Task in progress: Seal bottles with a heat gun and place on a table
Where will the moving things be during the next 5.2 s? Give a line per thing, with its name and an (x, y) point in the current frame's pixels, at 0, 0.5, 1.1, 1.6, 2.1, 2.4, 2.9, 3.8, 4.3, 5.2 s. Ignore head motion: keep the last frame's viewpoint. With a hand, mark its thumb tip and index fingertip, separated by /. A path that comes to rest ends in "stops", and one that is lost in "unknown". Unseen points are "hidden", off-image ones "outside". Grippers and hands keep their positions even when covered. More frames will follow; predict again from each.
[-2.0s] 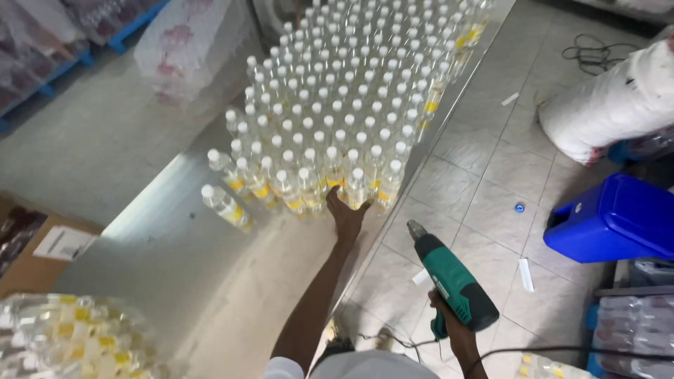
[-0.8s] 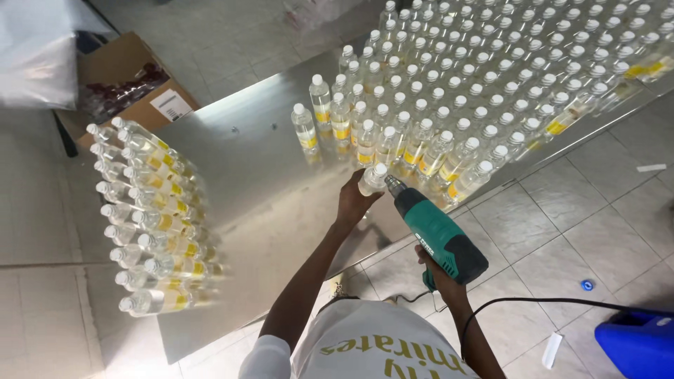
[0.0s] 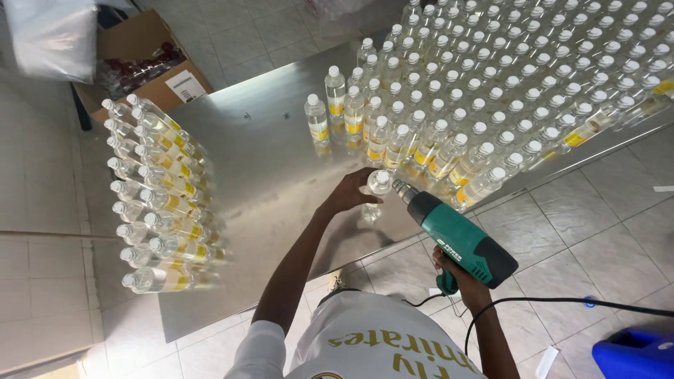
green and black heat gun: (459, 237) (423, 226) (364, 208) (380, 216) (414, 235) (477, 259) (512, 262) (534, 264) (539, 257) (473, 250)
clear bottle with white cap and yellow label: (377, 184) (350, 181) (215, 276) (178, 283) (177, 277) stops
clear bottle with white cap and yellow label: (481, 186) (481, 186) (481, 186) (481, 186) (481, 186) (481, 186) (481, 180) (472, 191) (469, 189) (342, 204)
left hand: (383, 203)/(382, 171) (360, 197)/(348, 171) (233, 267)/(202, 271) (193, 272)/(164, 291) (210, 263)/(190, 290) (356, 221)/(336, 210) (492, 196)/(473, 172) (476, 208)/(472, 177) (469, 207)/(468, 175) (357, 211)/(333, 190)
right hand: (431, 255)/(434, 250) (403, 246)/(406, 243) (356, 235)/(360, 235) (370, 241)/(373, 241) (398, 253)/(404, 262) (449, 259)/(455, 274) (486, 264)/(488, 272) (505, 270)/(507, 271) (510, 267)/(512, 266) (447, 265)/(452, 267)

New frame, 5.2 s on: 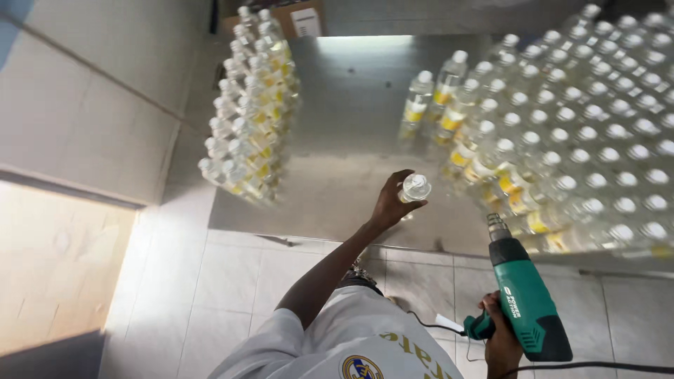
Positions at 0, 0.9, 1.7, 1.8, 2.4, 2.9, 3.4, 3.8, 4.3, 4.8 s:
green and black heat gun: (524, 297) (427, 210) (442, 229) (451, 237) (552, 354) (588, 358) (590, 363) (583, 354) (564, 318) (544, 291)
clear bottle with white cap and yellow label: (414, 189) (208, 208) (210, 198) stops
clear bottle with white cap and yellow label: (609, 237) (609, 237) (609, 237) (609, 237) (609, 237) (614, 240) (594, 253) (570, 246) (508, 216) (464, 199)
left hand: (425, 203)/(412, 173) (227, 204)/(199, 203) (235, 200)/(194, 202) (237, 205)/(203, 214) (540, 237)/(540, 207) (604, 269)/(597, 223) (591, 267)/(590, 234) (567, 260)/(567, 228) (511, 232)/(498, 187) (462, 215)/(450, 151)
right hand: (488, 296)/(492, 301) (408, 232)/(412, 230) (419, 245)/(424, 245) (428, 250)/(429, 251) (518, 337)/(517, 338) (551, 342)/(547, 345) (556, 346)/(548, 352) (551, 348)/(543, 360) (531, 323)/(530, 331) (510, 300)/(511, 309)

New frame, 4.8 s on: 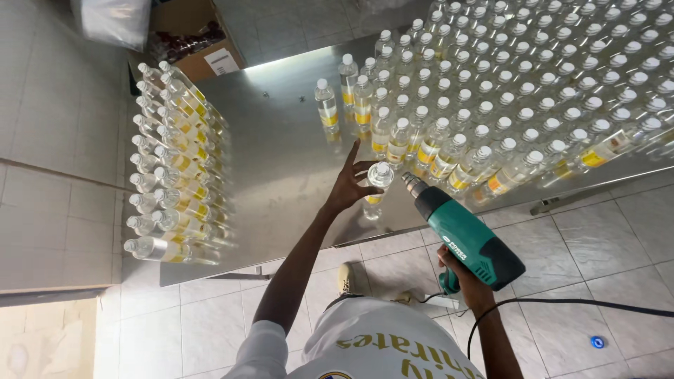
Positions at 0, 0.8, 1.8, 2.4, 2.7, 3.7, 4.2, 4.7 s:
green and black heat gun: (463, 234) (434, 221) (396, 210) (450, 240) (515, 281) (424, 223) (396, 212) (386, 210)
clear bottle with white cap and yellow label: (379, 177) (287, 205) (175, 254) (180, 250) stops
clear bottle with white cap and yellow label: (397, 142) (397, 142) (397, 142) (397, 142) (401, 143) (369, 154) (337, 148) (329, 158)
left hand: (383, 192)/(357, 140) (303, 208)/(263, 193) (186, 246)/(154, 267) (298, 210)/(271, 210) (418, 148)/(384, 139) (380, 168)/(369, 140) (354, 158)/(332, 138) (347, 164)/(323, 149)
right hand: (441, 251)/(445, 259) (417, 243)/(420, 242) (384, 235)/(387, 235) (431, 256)/(434, 255) (486, 290)/(488, 288) (403, 237)/(405, 239) (374, 230)/(377, 228) (366, 233)/(370, 225)

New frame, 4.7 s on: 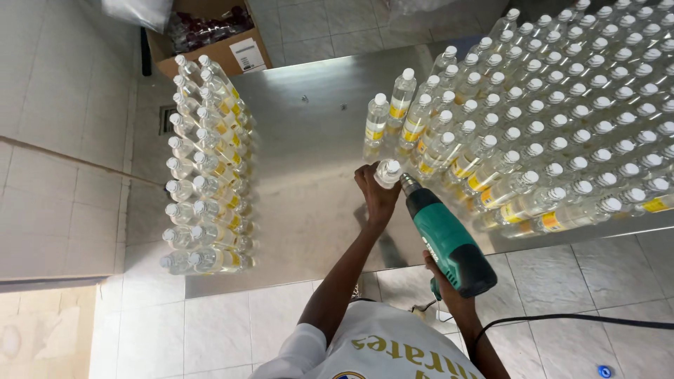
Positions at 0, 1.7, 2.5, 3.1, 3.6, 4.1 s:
green and black heat gun: (448, 238) hidden hidden (514, 248) (513, 234) (511, 228)
clear bottle with white cap and yellow label: (386, 175) (243, 73) (238, 74) (253, 80) stops
left hand: (402, 181)/(378, 162) (259, 78)/(232, 72) (260, 85)/(231, 83) (432, 167)/(412, 142) (458, 166)/(439, 144) (447, 181)/(431, 154)

